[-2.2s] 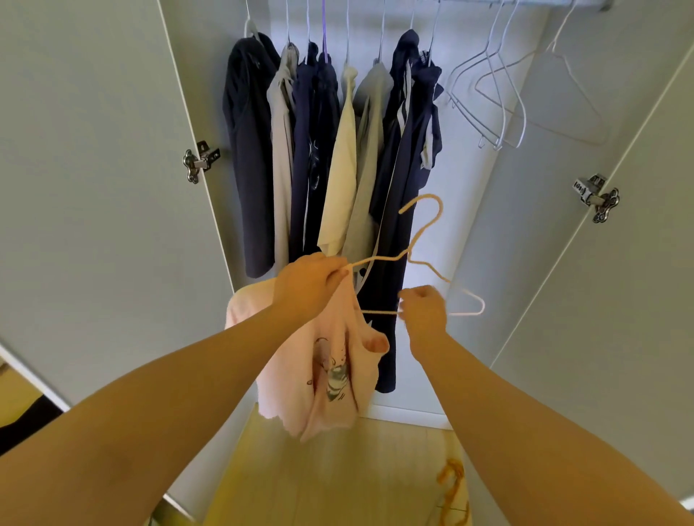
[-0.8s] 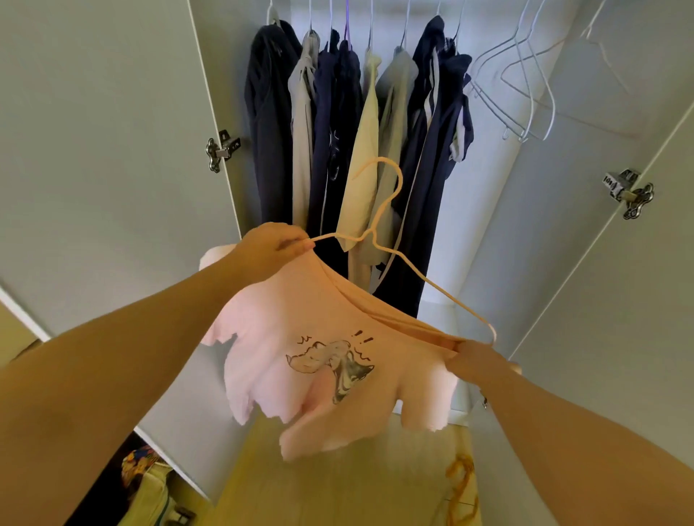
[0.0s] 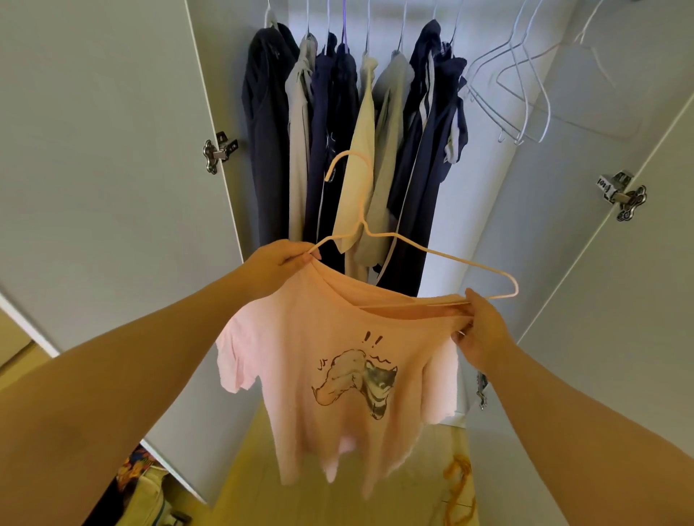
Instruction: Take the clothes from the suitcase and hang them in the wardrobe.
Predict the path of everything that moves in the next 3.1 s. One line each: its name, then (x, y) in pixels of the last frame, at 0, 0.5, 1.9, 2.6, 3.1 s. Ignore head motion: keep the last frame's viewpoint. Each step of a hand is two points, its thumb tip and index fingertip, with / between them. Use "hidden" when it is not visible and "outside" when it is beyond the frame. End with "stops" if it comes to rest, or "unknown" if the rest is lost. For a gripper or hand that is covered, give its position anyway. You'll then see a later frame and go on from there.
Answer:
pink T-shirt with cartoon print: (342, 369) (336, 367) (330, 374) (342, 368) (359, 387)
pink wire hanger: (367, 258) (333, 262) (315, 278) (313, 274) (363, 285)
left hand: (307, 251)/(320, 255) (325, 241)/(335, 241) (303, 249)/(298, 243) (299, 242)/(295, 240) (343, 255)/(340, 256)
right hand: (462, 298)/(458, 300) (442, 291)/(438, 298) (456, 312)/(451, 306) (456, 301)/(459, 297) (398, 266)/(402, 300)

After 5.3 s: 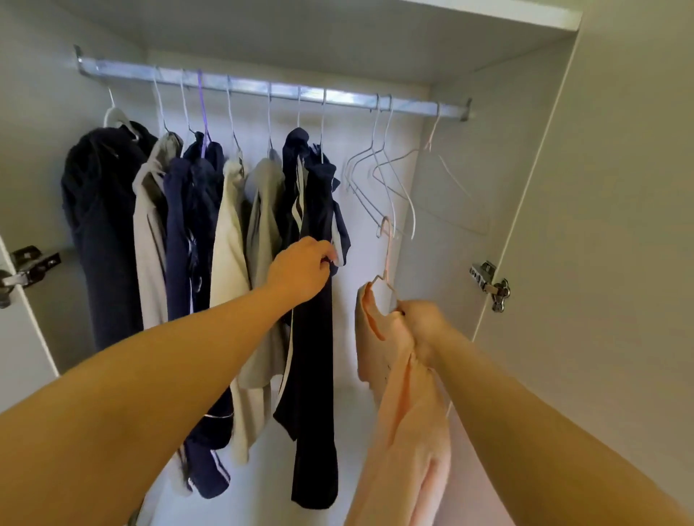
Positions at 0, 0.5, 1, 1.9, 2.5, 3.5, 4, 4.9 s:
pink T-shirt with cartoon print: hidden (361, 245) (337, 225) (323, 289) (236, 393) stops
pink wire hanger: hidden (364, 145) (342, 132) (346, 154) hidden hidden hidden hidden
left hand: (324, 258)/(332, 253) (340, 174)/(339, 180) (330, 172)/(335, 172) (285, 315)/(290, 299) outside unknown

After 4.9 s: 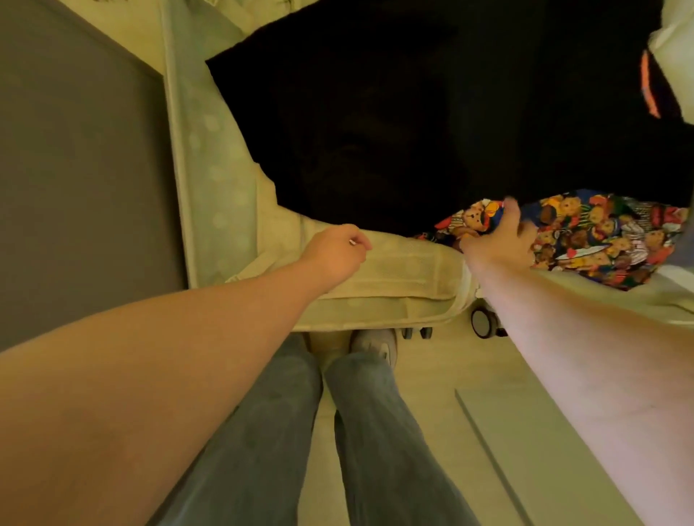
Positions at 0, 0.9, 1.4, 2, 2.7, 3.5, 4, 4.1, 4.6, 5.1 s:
black sweatshirt with teddy bear print: (455, 119) (443, 159) (522, 64) hidden hidden hidden hidden hidden hidden hidden
left hand: (360, 242)/(373, 247) (376, 256)/(382, 260) (351, 259)/(360, 255) unknown
right hand: (471, 237)/(506, 195) (480, 242)/(473, 199) (530, 193)/(527, 202) unknown

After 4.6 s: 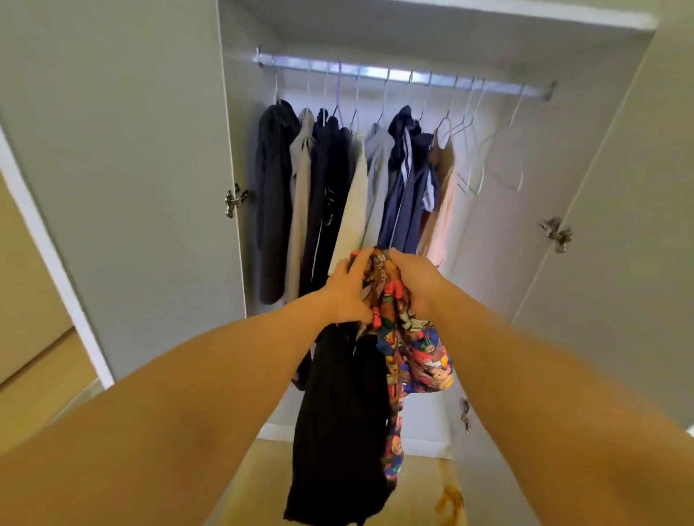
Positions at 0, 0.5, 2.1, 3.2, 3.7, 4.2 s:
black sweatshirt with teddy bear print: (358, 385) (379, 352) (336, 362) (379, 364) (377, 337) (375, 255)
left hand: (374, 320)/(369, 254) (375, 237)/(368, 243) (316, 206)/(328, 208) (322, 295)/(324, 297) (362, 188)/(375, 189) (401, 113)/(401, 111)
right hand: (388, 251)/(375, 268) (418, 246)/(415, 252) (384, 280)/(379, 279) (459, 225)/(455, 219) (469, 246)/(465, 245) (460, 190)/(459, 192)

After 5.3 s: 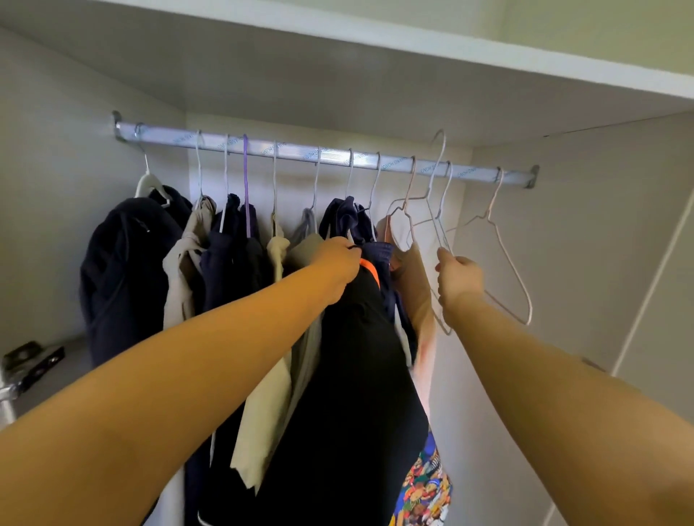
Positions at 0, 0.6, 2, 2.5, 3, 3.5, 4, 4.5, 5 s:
black sweatshirt with teddy bear print: (352, 407) outside outside outside outside outside outside outside outside
white wire hanger: (434, 244) (556, 481) outside outside outside outside outside outside outside
left hand: (353, 246)/(356, 248) (402, 430)/(411, 476) outside outside outside outside outside outside outside
right hand: (442, 252)/(436, 274) outside outside outside outside outside outside outside outside

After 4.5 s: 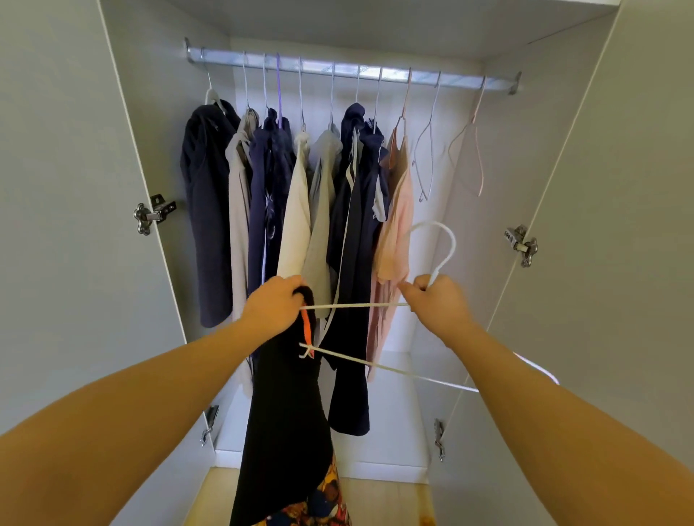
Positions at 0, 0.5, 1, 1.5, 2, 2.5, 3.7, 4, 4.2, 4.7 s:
black sweatshirt with teddy bear print: (287, 423) (271, 412) (300, 411) (335, 415) (353, 419) (333, 416) (324, 387) (318, 391) (322, 399) (327, 391)
white wire hanger: (418, 336) (412, 325) (387, 350) (393, 365) (432, 366) (434, 356) (438, 342) (422, 356) (400, 345) (408, 303)
left hand: (296, 289)/(304, 290) (272, 281)/(280, 277) (361, 291)/(362, 286) (387, 308)/(386, 301) (407, 316)/(409, 312) (373, 313)/(378, 318) (268, 302)/(276, 288) (302, 317)/(314, 264) (361, 293)/(356, 298) (370, 263)/(361, 269)
right hand: (403, 280)/(420, 305) (408, 253)/(420, 285) (384, 276)/(383, 296) (393, 304)/(392, 314) (396, 280)/(409, 315) (413, 274)/(422, 310) (441, 253)/(444, 283) (418, 263)/(419, 287) (388, 256)/(385, 280) (376, 282)/(379, 278)

